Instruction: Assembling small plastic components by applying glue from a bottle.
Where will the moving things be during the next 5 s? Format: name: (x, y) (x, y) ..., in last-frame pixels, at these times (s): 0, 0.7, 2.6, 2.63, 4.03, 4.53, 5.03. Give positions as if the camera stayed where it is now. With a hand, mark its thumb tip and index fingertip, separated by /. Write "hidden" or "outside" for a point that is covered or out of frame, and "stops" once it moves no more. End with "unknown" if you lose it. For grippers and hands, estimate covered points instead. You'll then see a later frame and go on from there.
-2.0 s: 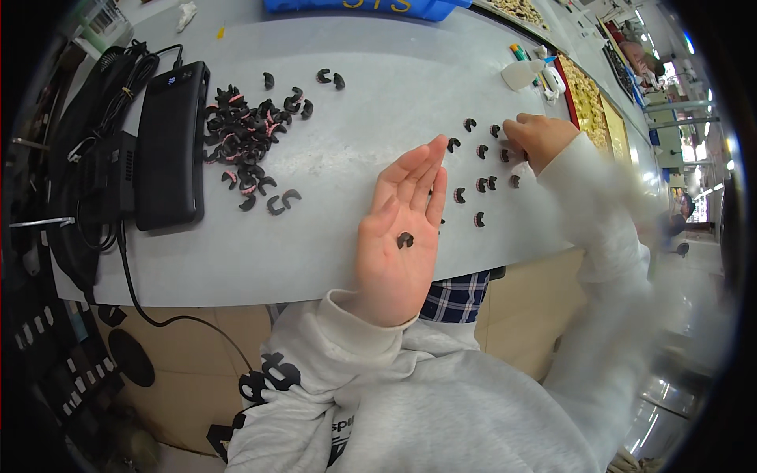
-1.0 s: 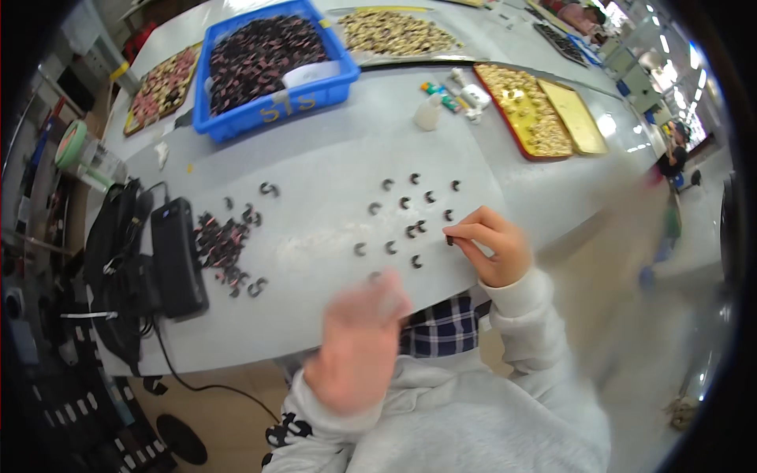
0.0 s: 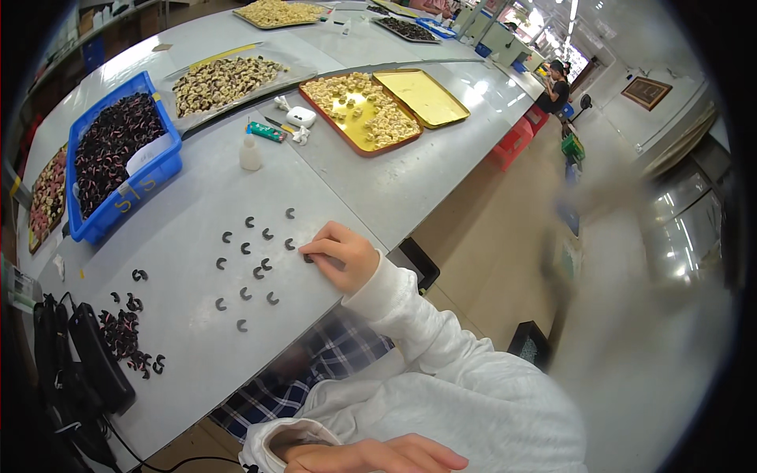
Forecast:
left hand: outside (288, 469)/(421, 466) (257, 453)/(404, 427) (257, 453)/(406, 426) (257, 443)/(406, 427) (249, 437)/(410, 427) (246, 440)/(408, 423)

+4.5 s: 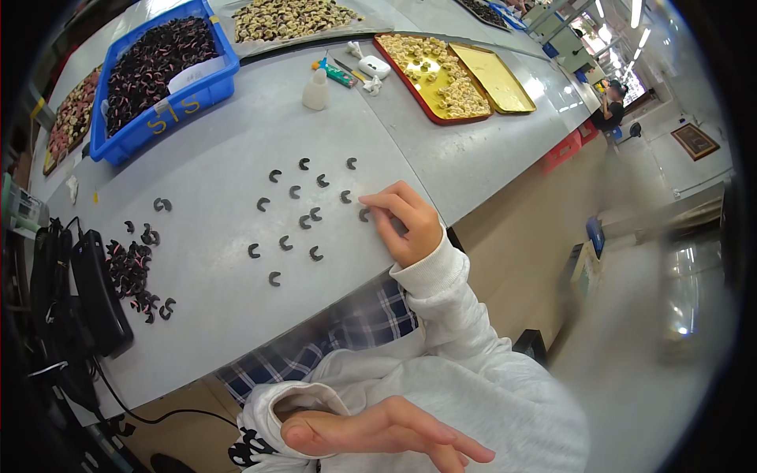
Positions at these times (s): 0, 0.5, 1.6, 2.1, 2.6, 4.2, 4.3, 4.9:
left hand: (280, 427)/(470, 430) (275, 431)/(470, 427) (272, 430)/(465, 433) (281, 431)/(472, 435) (261, 434)/(466, 420) (212, 439)/(404, 454) (210, 441)/(400, 454) (178, 447)/(326, 465)
right hand: (382, 212)/(367, 201) (383, 212)/(368, 201) (382, 211)/(368, 201) (383, 211)/(368, 201) (382, 211)/(368, 201) (407, 192)/(395, 182) (408, 186)/(396, 176) (327, 112)/(349, 62)

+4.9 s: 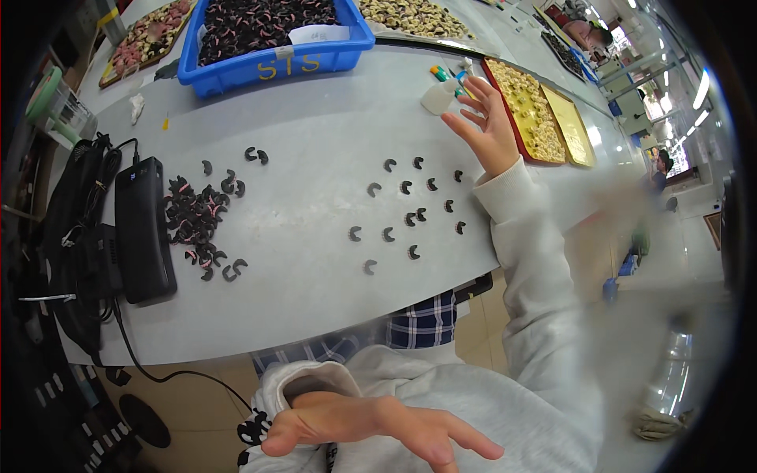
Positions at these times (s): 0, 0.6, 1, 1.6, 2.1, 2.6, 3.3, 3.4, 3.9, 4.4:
left hand: (247, 441)/(453, 455) (251, 393)/(455, 391) (261, 395)/(467, 390) (269, 406)/(477, 393) (276, 412)/(481, 408) (281, 401)/(490, 389) (279, 356)/(473, 373) (281, 354)/(472, 373) (282, 362)/(471, 378) (398, 397)/(495, 429)
right hand: (443, 118)/(470, 78) (441, 110)/(462, 79) (440, 110)/(460, 80) (440, 111)/(458, 82) (445, 106)/(453, 84) (444, 105)/(451, 83) (447, 105)/(452, 85) (448, 104)/(453, 85) stops

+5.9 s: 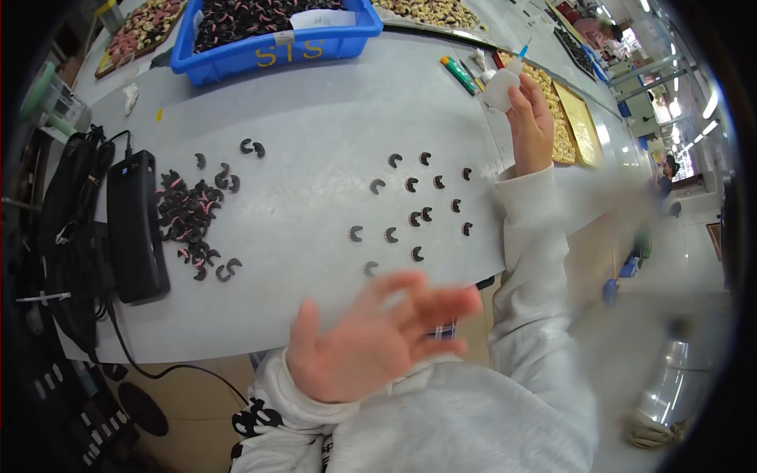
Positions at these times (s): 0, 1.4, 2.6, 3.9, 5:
translucent glue bottle with blue needle tip: (500, 89) (508, 97) (461, 226) (439, 233) (446, 227)
left hand: (293, 319)/(433, 300) (228, 427)/(453, 472) (369, 291)/(361, 260) (366, 291)/(363, 262) (359, 294)/(358, 262)
right hand: (514, 89)/(511, 72) (521, 97)/(519, 82) (482, 217)/(461, 203) (452, 223)/(440, 209) (458, 224)/(445, 201)

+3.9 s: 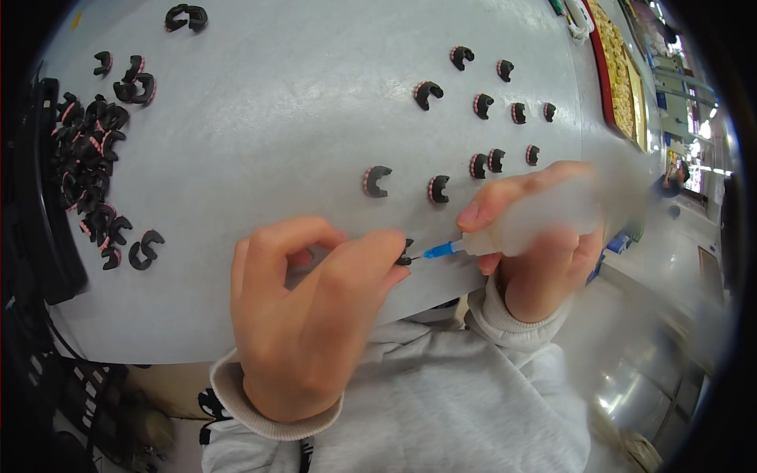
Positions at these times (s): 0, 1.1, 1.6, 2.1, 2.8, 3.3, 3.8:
translucent glue bottle with blue needle tip: (535, 218) (548, 211) (552, 180) (540, 175) (578, 179) (569, 187) (571, 182)
left hand: (376, 268)/(385, 239) (365, 269)/(375, 235) (343, 265)/(286, 275) (341, 258)/(300, 255) (339, 258)/(312, 252) stops
right hand: (585, 227)/(528, 165) (592, 230)/(538, 154) (604, 195)/(552, 120) (584, 181)/(533, 119) (603, 185)/(570, 134) (597, 179)/(578, 160) (595, 173)/(577, 158)

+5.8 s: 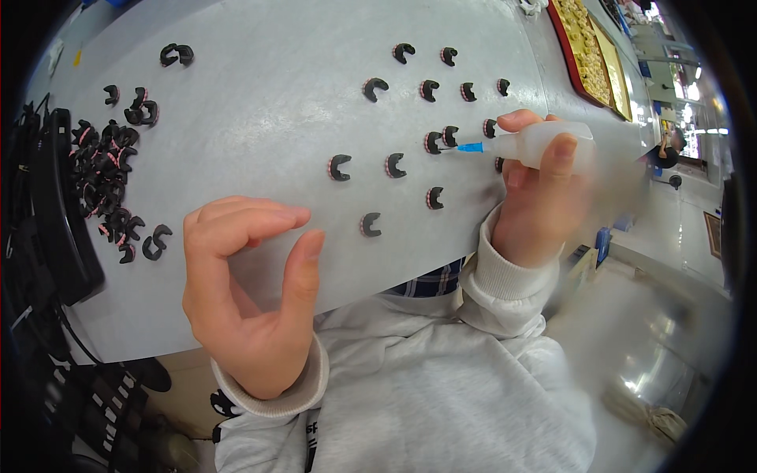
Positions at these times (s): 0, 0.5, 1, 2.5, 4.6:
translucent glue bottle with blue needle tip: (548, 145) (546, 143) (559, 146) (504, 89) (552, 108)
right hand: (572, 130)/(551, 125) (568, 125)/(552, 122) (583, 130)/(564, 129) (521, 68)/(503, 76) (566, 83)/(555, 95)

